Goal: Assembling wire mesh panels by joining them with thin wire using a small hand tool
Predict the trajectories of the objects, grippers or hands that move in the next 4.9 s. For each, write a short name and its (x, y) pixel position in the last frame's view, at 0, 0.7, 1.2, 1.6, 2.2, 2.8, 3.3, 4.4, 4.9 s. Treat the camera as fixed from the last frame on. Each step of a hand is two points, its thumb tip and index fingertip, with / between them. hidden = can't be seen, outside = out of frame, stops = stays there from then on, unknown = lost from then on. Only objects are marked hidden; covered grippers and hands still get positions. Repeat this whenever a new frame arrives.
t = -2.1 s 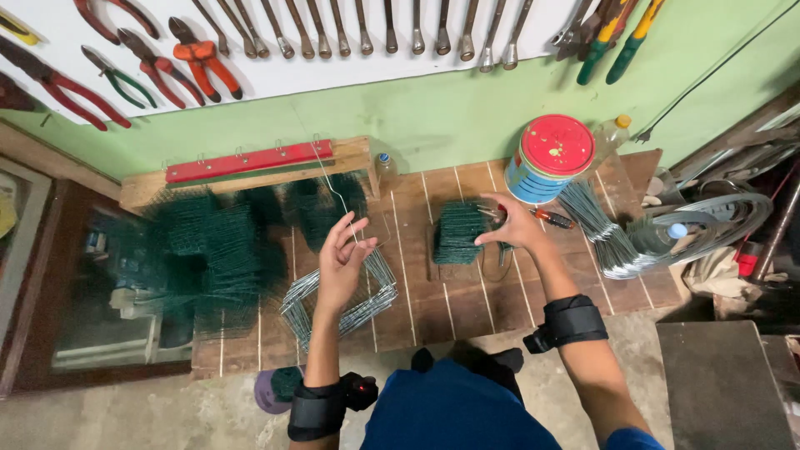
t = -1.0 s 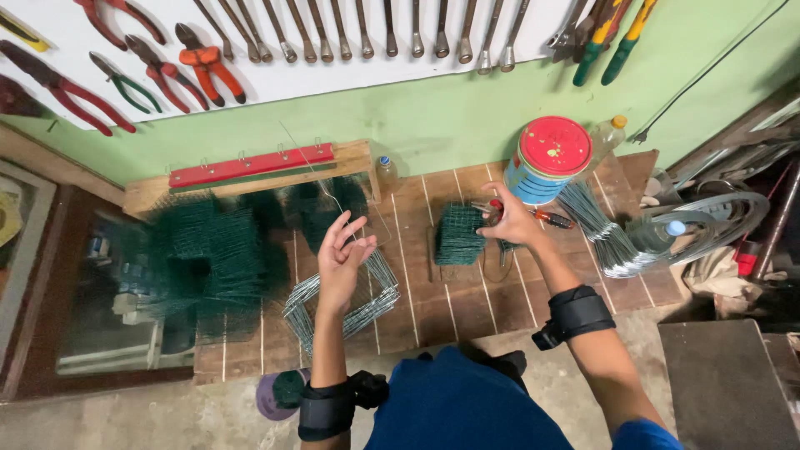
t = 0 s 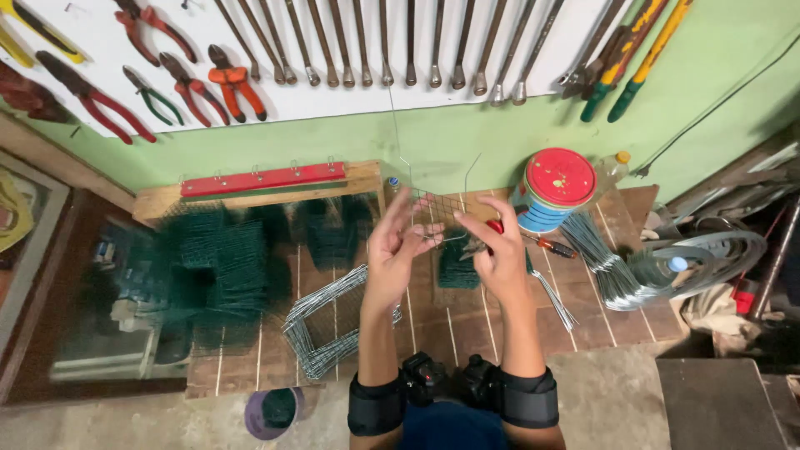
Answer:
bent silver wire frame: (412, 206) (431, 216) (400, 203) (428, 201) (425, 209) (401, 218) (420, 230) (460, 215) (469, 214)
small green wire mesh panel: (440, 215) (486, 213) (504, 188) (458, 187) (439, 197) (429, 205) (441, 220) (482, 211) (489, 213)
red and black needle-nose pliers: (485, 235) (483, 248) (504, 215) (485, 195) (471, 210) (466, 227) (485, 238) (523, 237) (522, 234)
left hand: (418, 228)/(408, 188) (440, 232)/(442, 205) (422, 223)/(420, 199) (444, 211)/(445, 177) (439, 205)/(443, 197) (405, 224)/(413, 212) (409, 228)/(418, 219) (461, 238)/(456, 207) (459, 231)/(463, 205)
right hand: (488, 244)/(462, 214) (473, 237)/(471, 213) (501, 225)/(484, 192) (486, 210)/(476, 201) (476, 223)/(462, 216) (441, 227)/(450, 215) (466, 238)/(464, 225) (519, 216)/(511, 230) (509, 220)/(503, 232)

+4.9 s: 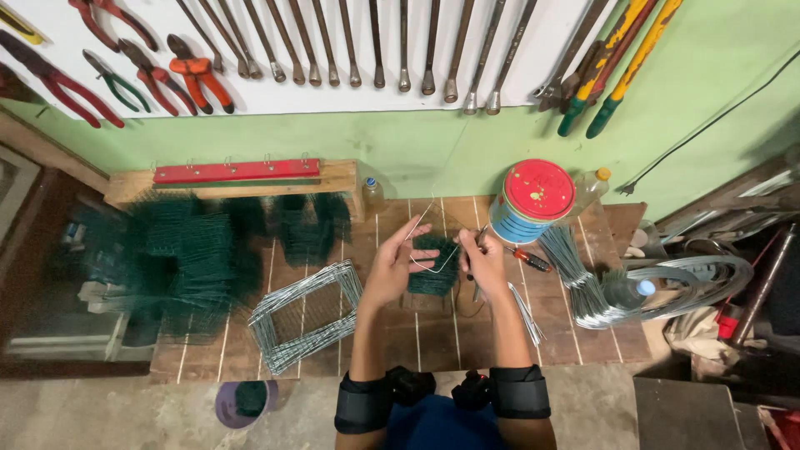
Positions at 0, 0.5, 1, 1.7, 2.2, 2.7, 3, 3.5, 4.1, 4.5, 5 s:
bent silver wire frame: (422, 225) (434, 212) (440, 205) (429, 209) (417, 211) (407, 210) (408, 210) (408, 210) (406, 212) (402, 214) (401, 217)
small green wire mesh panel: (442, 225) (450, 215) (452, 214) (440, 215) (431, 219) (420, 218) (420, 217) (421, 219) (417, 221) (414, 223) (409, 227)
red and black needle-nose pliers: (475, 247) (488, 238) (490, 239) (485, 236) (473, 238) (473, 239) (471, 237) (472, 240) (468, 241) (465, 246) (464, 251)
left hand: (409, 241)/(416, 216) (448, 234)/(406, 198) (469, 246)/(452, 216) (460, 247)/(445, 218) (447, 248)/(419, 203) (433, 245)/(406, 202) (432, 247)/(405, 201) (436, 251)/(408, 202) (424, 247)/(402, 207) (423, 253)/(399, 209) (418, 261)/(396, 212)
right hand: (463, 232)/(457, 244) (482, 214)/(480, 226) (483, 214)/(479, 223) (475, 217)/(470, 230) (461, 223)/(452, 233) (459, 227)/(450, 223) (458, 227)/(449, 221) (461, 227)/(454, 217) (456, 234)/(447, 225) (451, 241)/(442, 231) (447, 250)/(438, 238)

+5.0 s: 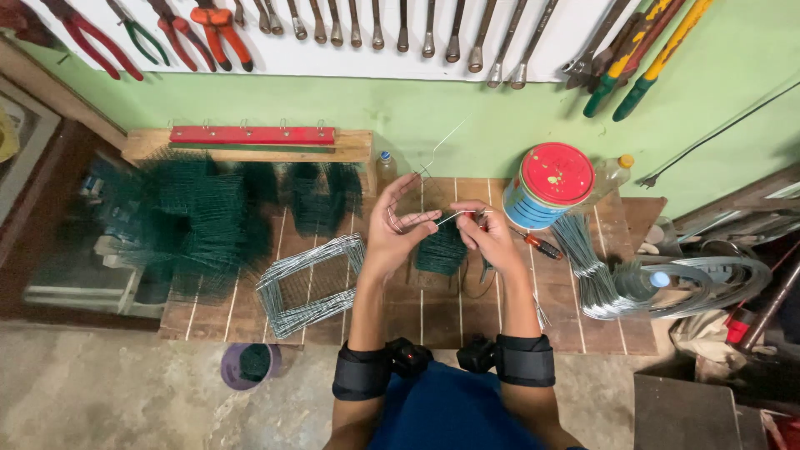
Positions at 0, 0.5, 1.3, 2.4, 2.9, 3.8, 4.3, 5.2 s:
bent silver wire frame: (416, 181) (418, 184) (418, 180) (394, 178) (381, 169) (399, 158) (412, 160) (427, 166)
small green wire mesh panel: (424, 193) (424, 194) (419, 188) (395, 191) (382, 183) (399, 171) (412, 175) (427, 180)
red and black needle-nose pliers: (478, 221) (478, 223) (481, 224) (463, 224) (451, 205) (466, 188) (477, 196) (499, 212)
left hand: (431, 226)/(412, 175) (431, 229)/(409, 176) (429, 222)/(413, 172) (408, 227)/(387, 169) (391, 216)/(370, 157) (404, 210)/(387, 146) (415, 211)/(397, 152) (433, 214)/(409, 156)
right hand: (461, 219)/(452, 207) (462, 220)/(455, 213) (457, 220)/(449, 209) (439, 220)/(432, 203) (430, 215)/(419, 197) (439, 203)/(435, 189) (450, 209)/(444, 192) (469, 203)/(475, 198)

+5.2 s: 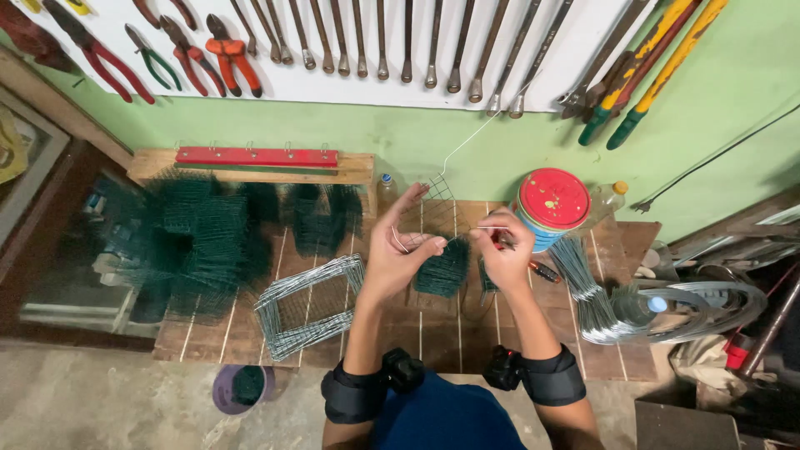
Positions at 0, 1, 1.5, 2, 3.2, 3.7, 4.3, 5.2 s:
bent silver wire frame: (432, 194) (431, 188) (455, 195) (441, 197) (395, 185) (412, 186) (384, 187) (384, 188)
small green wire mesh panel: (432, 207) (435, 203) (454, 214) (440, 213) (402, 200) (420, 203) (392, 203) (387, 204)
red and black needle-nose pliers: (502, 240) (491, 231) (494, 232) (485, 236) (454, 225) (470, 221) (454, 228) (452, 228)
left hand: (438, 242)/(415, 185) (445, 232)/(414, 183) (453, 235)/(444, 198) (444, 234)/(431, 194) (407, 225)/(387, 184) (425, 228)/(409, 185) (397, 230)/(385, 187) (395, 237)/(386, 192)
right hand: (474, 230)/(479, 226) (476, 218)/(472, 214) (477, 220)/(480, 231) (470, 223)/(468, 229) (436, 214)/(435, 217) (452, 213)/(450, 216) (429, 224)/(426, 215) (431, 226)/(429, 220)

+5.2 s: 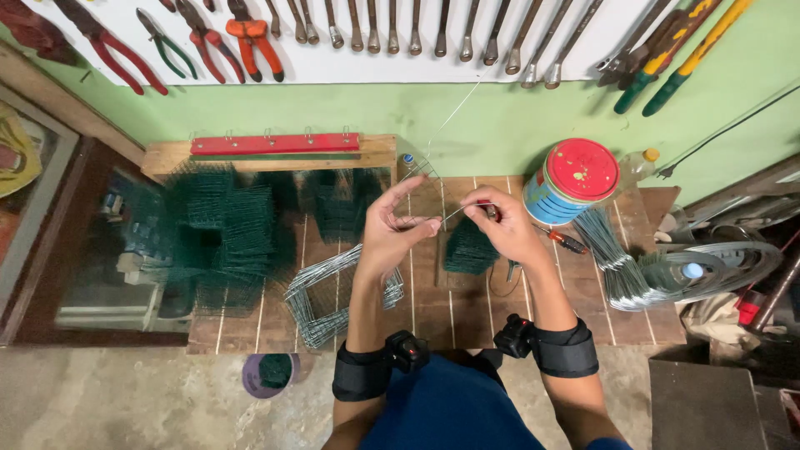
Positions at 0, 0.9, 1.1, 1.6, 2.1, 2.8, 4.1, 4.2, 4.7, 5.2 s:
bent silver wire frame: (419, 175) (428, 184) (430, 183) (436, 181) (423, 176) (419, 179) (430, 175) (427, 173) (436, 175) (439, 177)
small green wire mesh panel: (422, 191) (424, 202) (424, 203) (430, 203) (423, 196) (423, 198) (436, 199) (434, 196) (441, 197) (441, 199)
red and black needle-nose pliers: (490, 212) (488, 212) (491, 212) (505, 213) (493, 221) (475, 219) (490, 219) stops
left hand: (435, 226)/(422, 179) (432, 236)/(423, 183) (429, 236)/(424, 184) (437, 235)/(433, 184) (435, 224)/(425, 183) (434, 226)/(422, 188) (449, 228)/(432, 180) (447, 224)/(428, 178) (455, 229)/(433, 180) (456, 230)/(436, 180)
right hand: (467, 212)/(464, 206) (459, 228)/(458, 218) (462, 225)/(458, 221) (471, 227)/(471, 211) (464, 216)/(465, 209) (462, 215)/(466, 210) (473, 210)/(472, 213) (482, 212)/(475, 208) (480, 215)/(483, 217) (482, 217)/(483, 216)

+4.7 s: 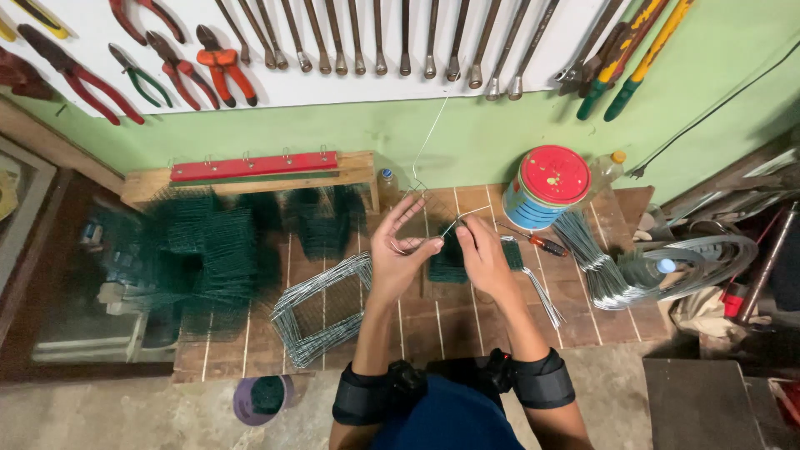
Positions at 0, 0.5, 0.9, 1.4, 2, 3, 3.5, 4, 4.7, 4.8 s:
bent silver wire frame: (415, 191) (418, 193) (413, 196) (410, 198) (385, 194) (415, 202) (383, 201) (393, 207) (409, 207) (412, 205)
small green wire mesh panel: (421, 212) (421, 214) (415, 218) (407, 224) (393, 221) (405, 226) (392, 231) (395, 239) (408, 235) (410, 232)
red and black needle-nose pliers: (465, 229) (469, 230) (466, 231) (472, 213) (449, 225) (437, 223) (452, 226) (472, 216) (483, 211) (484, 209)
left hand: (436, 243)/(412, 196) (437, 244)/(414, 196) (431, 247)/(408, 199) (422, 248)/(406, 203) (409, 235)/(389, 204) (411, 236)/(409, 233) (415, 246)/(394, 216) (420, 253)/(400, 229) (430, 257)/(416, 222) (431, 257)/(418, 218)
right hand: (460, 227)/(464, 229) (462, 230)/(464, 228) (458, 233)/(464, 229) (447, 236)/(461, 221) (444, 229)/(445, 217) (434, 223)/(435, 227) (445, 234)/(448, 228) (454, 243)/(456, 221) (470, 248)/(478, 223) (473, 247)/(480, 222)

